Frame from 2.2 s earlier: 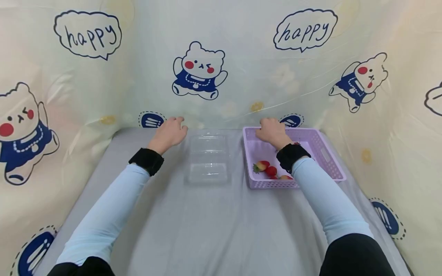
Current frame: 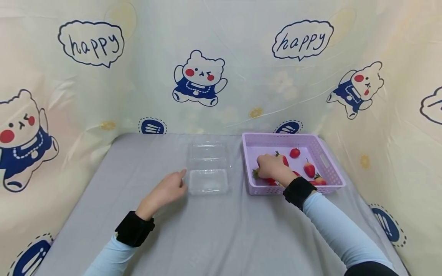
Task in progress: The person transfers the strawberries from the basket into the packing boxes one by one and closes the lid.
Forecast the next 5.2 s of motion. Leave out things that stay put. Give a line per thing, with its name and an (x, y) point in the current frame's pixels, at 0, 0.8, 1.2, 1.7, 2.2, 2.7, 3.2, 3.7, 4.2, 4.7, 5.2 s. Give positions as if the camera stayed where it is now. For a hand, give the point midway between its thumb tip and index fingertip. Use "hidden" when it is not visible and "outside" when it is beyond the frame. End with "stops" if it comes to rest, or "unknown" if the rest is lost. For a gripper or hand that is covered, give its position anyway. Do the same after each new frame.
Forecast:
red and yellow strawberry with green leaves: (258, 174) (258, 172) (259, 172) (258, 169) (257, 168) (256, 167) (258, 162) (258, 156) (257, 152) (249, 150) (240, 153)
right hand: (252, 170) (253, 169) (252, 171) (253, 171) (250, 171) (250, 169) (251, 164) (253, 159) (252, 154) (243, 152) (234, 155)

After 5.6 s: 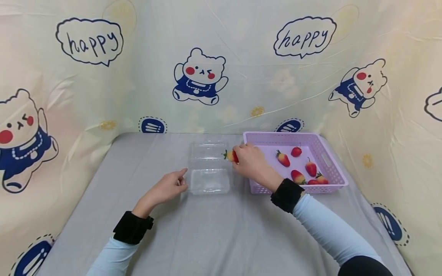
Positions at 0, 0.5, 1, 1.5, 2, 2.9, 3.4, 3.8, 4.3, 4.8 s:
red and yellow strawberry with green leaves: (233, 156) (224, 162) (218, 165) (214, 168) (211, 172) (208, 173) (209, 172) (207, 173) (202, 172) (201, 172)
right hand: (227, 157) (219, 165) (214, 168) (211, 173) (208, 175) (205, 177) (207, 176) (206, 178) (200, 176) (198, 177)

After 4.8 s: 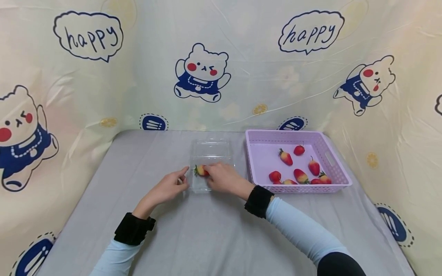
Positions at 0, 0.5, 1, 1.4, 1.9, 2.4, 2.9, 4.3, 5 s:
right hand: (199, 175) (201, 176) (204, 176) (207, 172) (214, 169) (226, 167) (243, 162) (268, 176) (266, 178)

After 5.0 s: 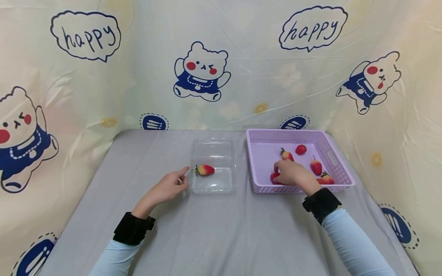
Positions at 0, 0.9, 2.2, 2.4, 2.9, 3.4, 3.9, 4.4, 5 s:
small round red strawberry: (274, 177) (273, 175) (273, 174) (273, 172) (271, 166) (269, 163) (266, 158) (261, 157) (253, 160)
right hand: (267, 178) (265, 176) (265, 174) (264, 174) (262, 167) (260, 163) (257, 159) (253, 158) (245, 160)

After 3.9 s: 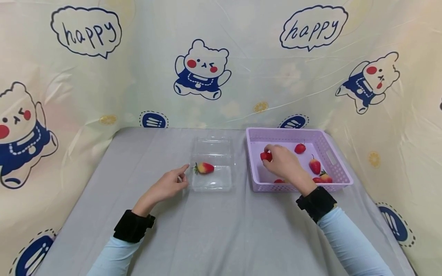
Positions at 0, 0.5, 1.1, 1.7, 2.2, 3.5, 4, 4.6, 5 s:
small round red strawberry: (266, 156) (261, 155) (254, 158) (248, 159) (242, 162) (230, 165) (227, 165) stops
right hand: (257, 158) (253, 156) (245, 159) (239, 161) (233, 163) (221, 166) (219, 166) stops

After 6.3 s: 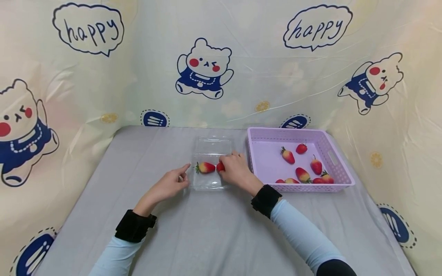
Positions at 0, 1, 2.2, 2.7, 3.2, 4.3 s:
right hand: (214, 169) (215, 167) (215, 165) (214, 165) (216, 162) (225, 155)

